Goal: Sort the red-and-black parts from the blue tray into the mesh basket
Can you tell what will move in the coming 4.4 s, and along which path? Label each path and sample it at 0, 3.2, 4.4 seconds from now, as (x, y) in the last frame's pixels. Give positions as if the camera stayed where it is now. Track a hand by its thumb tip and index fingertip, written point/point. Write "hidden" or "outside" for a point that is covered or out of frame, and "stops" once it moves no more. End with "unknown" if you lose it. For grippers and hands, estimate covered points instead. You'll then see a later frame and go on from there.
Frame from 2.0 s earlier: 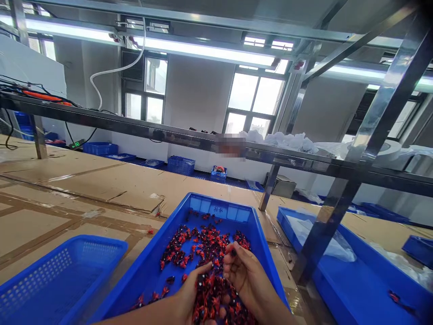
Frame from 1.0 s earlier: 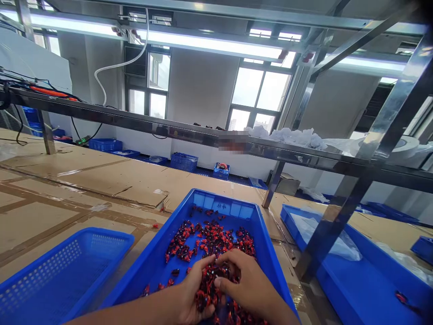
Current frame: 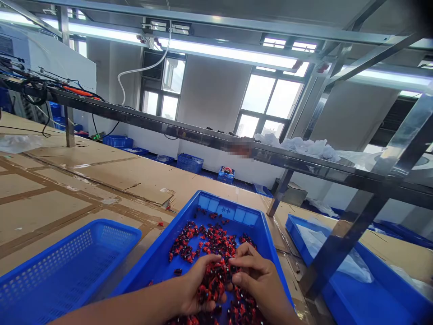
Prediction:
right hand: (232, 276)/(231, 264) (218, 271)/(217, 267) (226, 263)/(222, 265)

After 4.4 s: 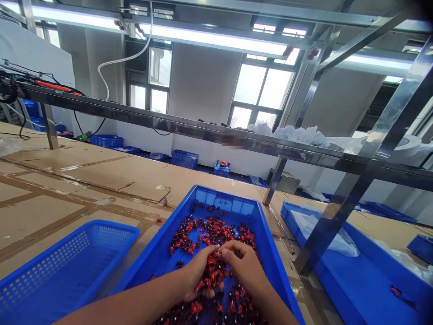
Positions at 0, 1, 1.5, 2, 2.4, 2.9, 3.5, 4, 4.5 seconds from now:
handful of red-and-black parts: hidden (211, 272) (212, 271) (212, 262) (213, 260) (212, 265) (212, 264) (212, 266) (211, 267)
small bunch of red-and-black parts: hidden (231, 262) (232, 257) (234, 253) (232, 250) (235, 252) hidden hidden (243, 262)
right hand: (225, 251)/(222, 253) (225, 261)/(215, 250) (228, 260)/(224, 257) (232, 257)/(230, 254) (234, 252)/(229, 246) (233, 251)/(228, 244) (230, 246)/(225, 250) (229, 248)/(226, 249) (244, 257)/(240, 257)

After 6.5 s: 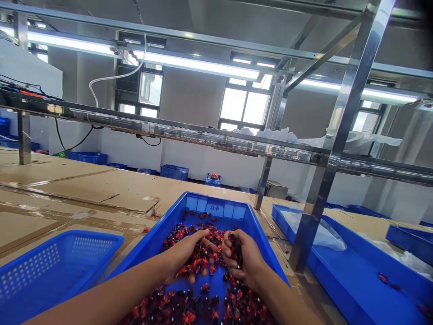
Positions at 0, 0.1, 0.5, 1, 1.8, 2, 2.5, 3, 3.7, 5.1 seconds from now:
handful of red-and-black parts: (200, 258) (199, 257) (197, 257) (196, 258) (195, 258) (197, 260) (196, 277) (200, 286) (201, 244) (192, 248)
small bunch of red-and-black parts: (236, 249) (240, 245) (235, 250) (228, 256) (232, 256) (234, 250) (228, 252) (222, 253) hidden (53, 300)
left hand: (210, 228)/(218, 249) (209, 227)/(217, 249) (210, 228)/(216, 252) (209, 229)/(216, 254) (210, 228)/(216, 253) (210, 229)/(216, 256) (212, 231)/(221, 275) (215, 259)/(218, 279) (195, 224)/(200, 232) (189, 224)/(196, 229)
right hand: (230, 234)/(231, 243) (235, 229)/(235, 240) (211, 250)/(207, 243) (219, 240)/(222, 254) (227, 237)/(225, 248) (227, 229)/(221, 237) (206, 256)/(204, 261) (212, 249)/(205, 236) unknown

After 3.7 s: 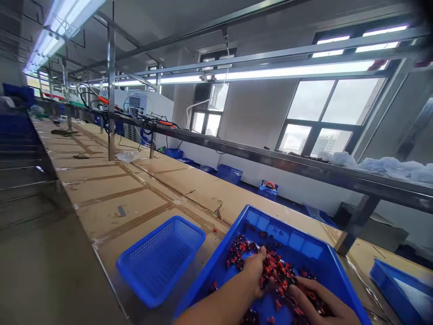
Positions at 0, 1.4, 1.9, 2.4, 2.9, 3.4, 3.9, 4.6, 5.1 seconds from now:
handful of red-and-black parts: (272, 270) (261, 268) (267, 279) (270, 281) (274, 278) (273, 279) (274, 277) (273, 278) (270, 276)
small bunch of red-and-black parts: hidden hidden hidden hidden (311, 282) (309, 286) (292, 277) (300, 282) (317, 284)
left hand: (265, 246)/(271, 258) (259, 244)/(266, 251) (278, 256)/(279, 271) (279, 258)/(282, 273) (275, 255)/(279, 266) (276, 254)/(282, 268) (276, 255)/(281, 269) (276, 255)/(281, 268) (273, 253)/(277, 265)

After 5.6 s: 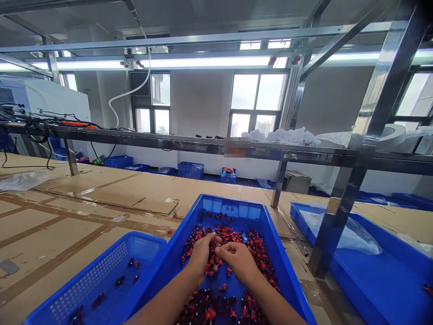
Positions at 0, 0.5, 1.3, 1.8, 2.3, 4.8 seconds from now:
small bunch of red-and-black parts: (235, 246) (227, 247) (245, 250) (231, 253) (236, 251) hidden
left hand: (214, 232)/(219, 237) (223, 236)/(225, 244) (220, 230)/(228, 245) unknown
right hand: (217, 249)/(220, 256) (224, 248)/(222, 242) (236, 232)/(234, 241) (222, 254)/(216, 248) (222, 246)/(218, 239) (223, 261)/(215, 259)

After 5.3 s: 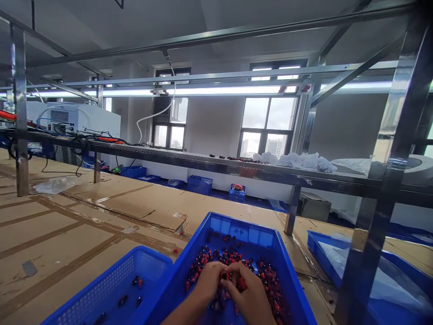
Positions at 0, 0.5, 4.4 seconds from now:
small bunch of red-and-black parts: (238, 282) (250, 281) (97, 322)
left hand: (226, 267)/(229, 277) (234, 265)/(235, 261) unknown
right hand: (227, 281)/(225, 276) (248, 259)/(240, 266) (234, 284)/(230, 279)

